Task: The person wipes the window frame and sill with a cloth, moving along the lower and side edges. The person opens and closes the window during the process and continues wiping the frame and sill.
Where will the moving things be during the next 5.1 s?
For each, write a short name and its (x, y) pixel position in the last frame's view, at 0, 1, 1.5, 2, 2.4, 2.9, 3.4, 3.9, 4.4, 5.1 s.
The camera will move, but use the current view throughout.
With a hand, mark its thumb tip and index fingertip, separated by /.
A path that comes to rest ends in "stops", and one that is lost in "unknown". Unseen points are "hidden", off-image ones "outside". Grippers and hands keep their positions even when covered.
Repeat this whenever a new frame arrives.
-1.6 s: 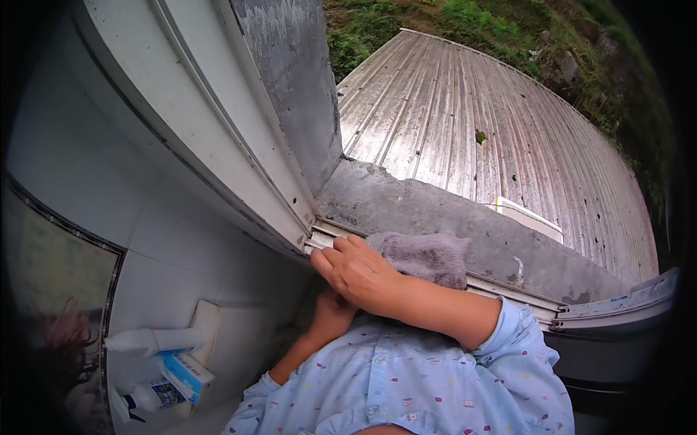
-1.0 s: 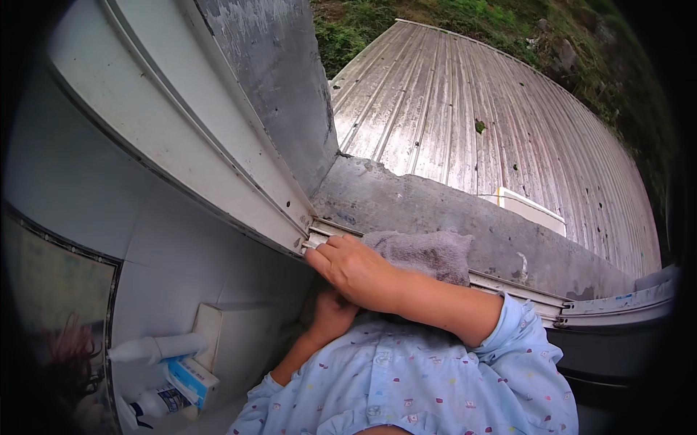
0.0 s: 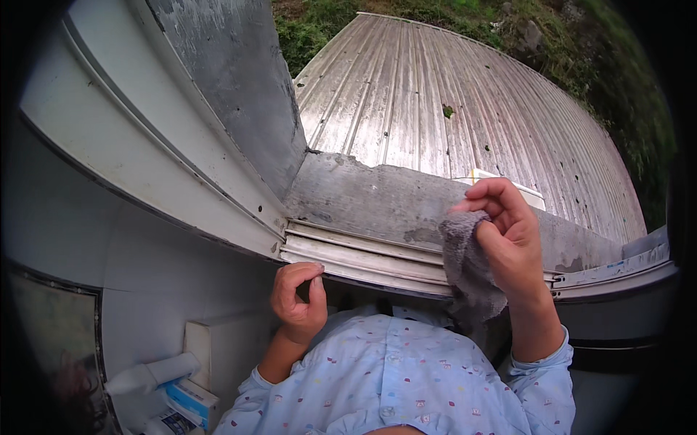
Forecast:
gray-purple cleaning cloth: (470, 266) (417, 248) (415, 248) (427, 253) (429, 269) (415, 284) (412, 283) (381, 290) (385, 269) (375, 278)
left hand: (317, 278)/(313, 271) (323, 273)/(318, 266) (314, 273)/(312, 266) (319, 271)/(316, 264) (326, 272)/(319, 261) (320, 275)/(313, 264) (322, 276)/(313, 267) (325, 315)/(313, 308) (331, 284)/(326, 274) (325, 265)/(309, 244)
right hand: (479, 223)/(472, 196) (312, 240)/(313, 235) (307, 237)/(305, 231) (343, 243)/(342, 238) (381, 257)/(381, 253) (341, 241)/(343, 239) (383, 258)/(377, 241) (376, 262)/(368, 251) (356, 212)/(350, 198) (318, 227)/(312, 215)

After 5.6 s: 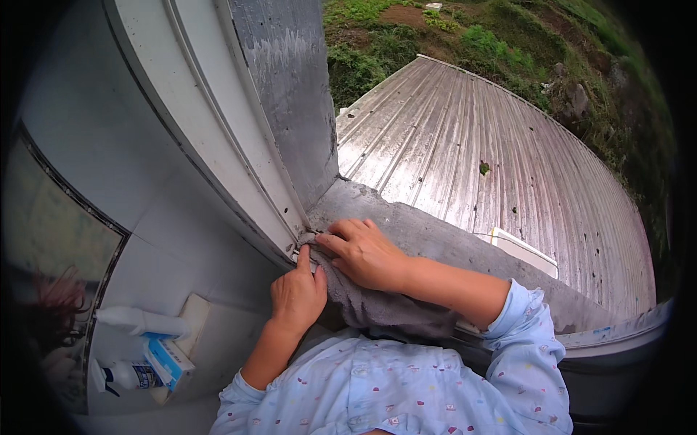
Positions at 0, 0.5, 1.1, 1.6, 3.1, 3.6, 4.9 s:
gray-purple cleaning cloth: (376, 302) (364, 298) (363, 304) (376, 300) (391, 304) (374, 291) (398, 304)
left hand: (320, 270)/(301, 245) (304, 267)/(306, 246) (310, 262)/(304, 246) (317, 265)/(319, 255) (347, 299)/(357, 284) (300, 293)/(294, 275) (349, 313)/(356, 288)
right hand: (335, 262)/(321, 240) (367, 281)/(352, 258) (337, 267)/(331, 239) (340, 255)/(331, 249) (406, 298)/(401, 278) (374, 252)/(370, 237) (406, 268)/(391, 254)

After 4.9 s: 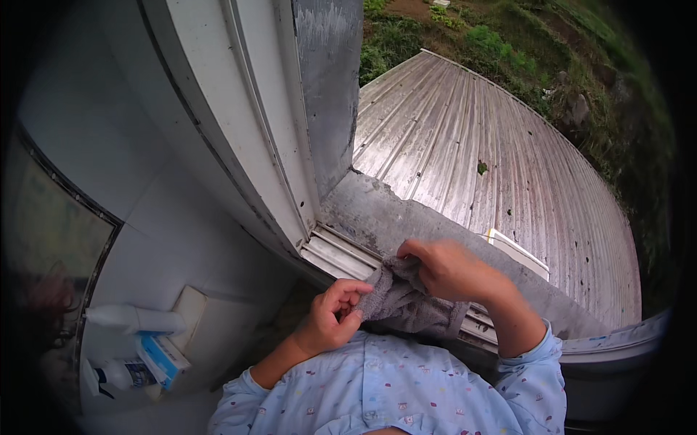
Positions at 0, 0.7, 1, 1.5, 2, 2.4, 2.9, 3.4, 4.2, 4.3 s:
gray-purple cleaning cloth: (409, 304) (384, 298) (398, 308) (397, 309) (397, 313) (419, 324) (428, 321) (433, 293) (415, 320) (424, 329)
left hand: (357, 311)/(366, 287) (352, 304)/(357, 289) (375, 320)/(383, 306) (371, 316)/(380, 302) (371, 322)/(380, 314) (385, 338)/(399, 330) (395, 346)/(408, 344) (363, 328)/(373, 321) (385, 340)/(400, 334) (395, 341)/(410, 323)
right hand: (419, 269)/(404, 254) (344, 236)/(333, 219) (335, 239)/(323, 220) (331, 243)/(322, 232) (345, 255)/(347, 248) (392, 282)/(393, 277) (446, 306)/(444, 297) (357, 264)/(359, 256) (427, 298)/(428, 297) (447, 307)/(447, 307)

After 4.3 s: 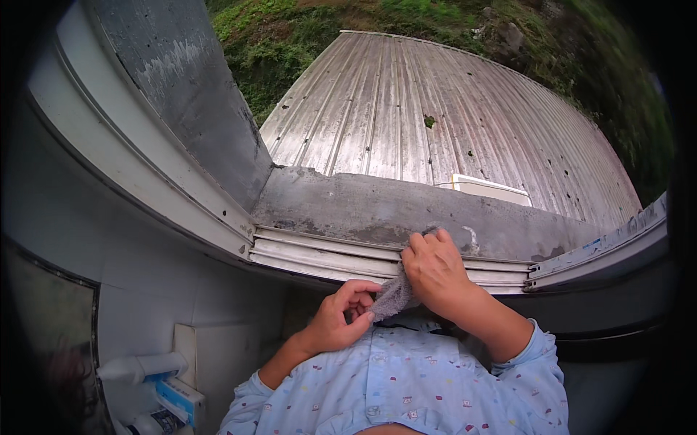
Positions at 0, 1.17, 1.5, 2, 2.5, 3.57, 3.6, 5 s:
gray-purple cleaning cloth: (396, 294) (331, 298) (320, 281) (350, 286) (390, 293) (444, 282) (444, 281) (317, 269)
left hand: (371, 314)/(379, 292) (269, 275)/(266, 262) (282, 254)/(276, 247) (316, 265)/(316, 260) (359, 273)/(360, 267) (406, 281)/(409, 273) (405, 280)/(409, 273) (296, 261)/(303, 250)
right hand: (412, 264)/(413, 265) (425, 340)/(402, 338) (374, 327)/(354, 319) (393, 327)/(376, 319) (439, 326)/(425, 316) (467, 295)/(479, 281) (466, 295)/(477, 281) (324, 285)/(330, 275)

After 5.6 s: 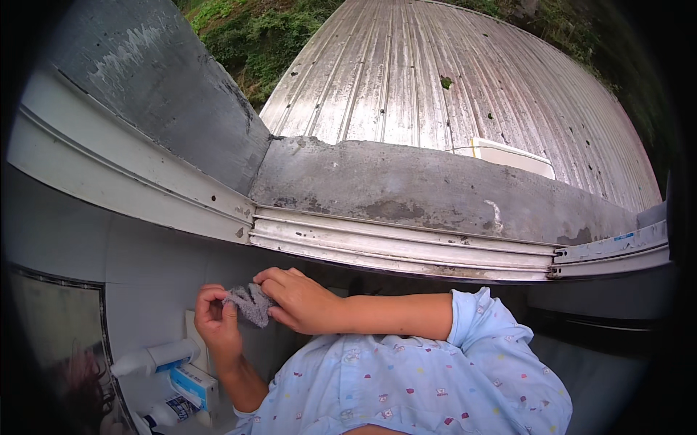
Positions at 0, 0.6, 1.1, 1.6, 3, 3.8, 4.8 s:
gray-purple cleaning cloth: (251, 304) (268, 297) (297, 303) (358, 279) (433, 264) (429, 257) (448, 257)
left hand: (232, 300)/(226, 295) (220, 295)/(218, 295) (290, 314)/(280, 292) (232, 273)/(214, 250) (302, 248)/(297, 239) (370, 243)/(370, 231) (363, 244)/(370, 231)
right hand: (271, 310)/(265, 293) (299, 306)/(286, 273) (301, 324)/(283, 272) (422, 315)/(422, 253) (517, 291)/(520, 280) (470, 268)/(495, 249) (368, 271)/(387, 239)

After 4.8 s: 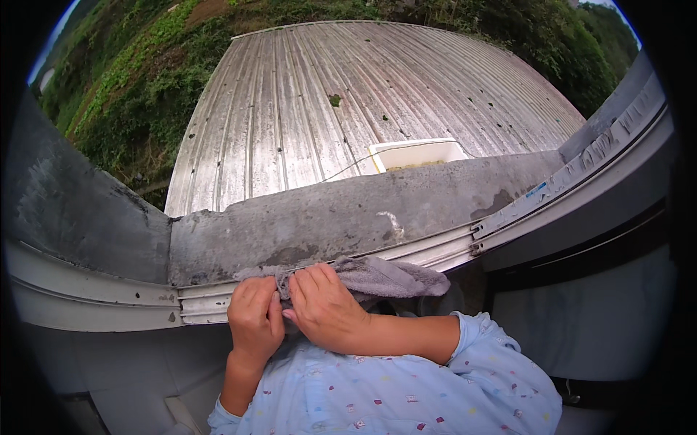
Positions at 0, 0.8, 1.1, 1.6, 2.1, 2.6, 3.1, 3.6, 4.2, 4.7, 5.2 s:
gray-purple cleaning cloth: (359, 278) (320, 289) (341, 287) (254, 336) (208, 376) (226, 367) (220, 375) (319, 317) (360, 284) (361, 282) (368, 284)
left hand: (275, 294)/(276, 282) (294, 298)/(282, 279) (282, 305)/(270, 282) (208, 370)/(193, 363) (204, 381)/(193, 379) (196, 380)/(182, 370) (161, 394)/(161, 399) (202, 326)/(210, 333) (275, 286)/(289, 279) (294, 293)/(300, 274) (294, 311)/(311, 295)
right hand: (292, 316)/(296, 282) (337, 306)/(324, 273) (303, 307)/(291, 296) (241, 378)/(217, 369) (229, 381)/(216, 369) (257, 374)/(254, 360) (275, 378)/(249, 359) (421, 298)/(421, 295) (436, 255)/(440, 256) (419, 262)/(423, 253) (407, 277)/(413, 259)

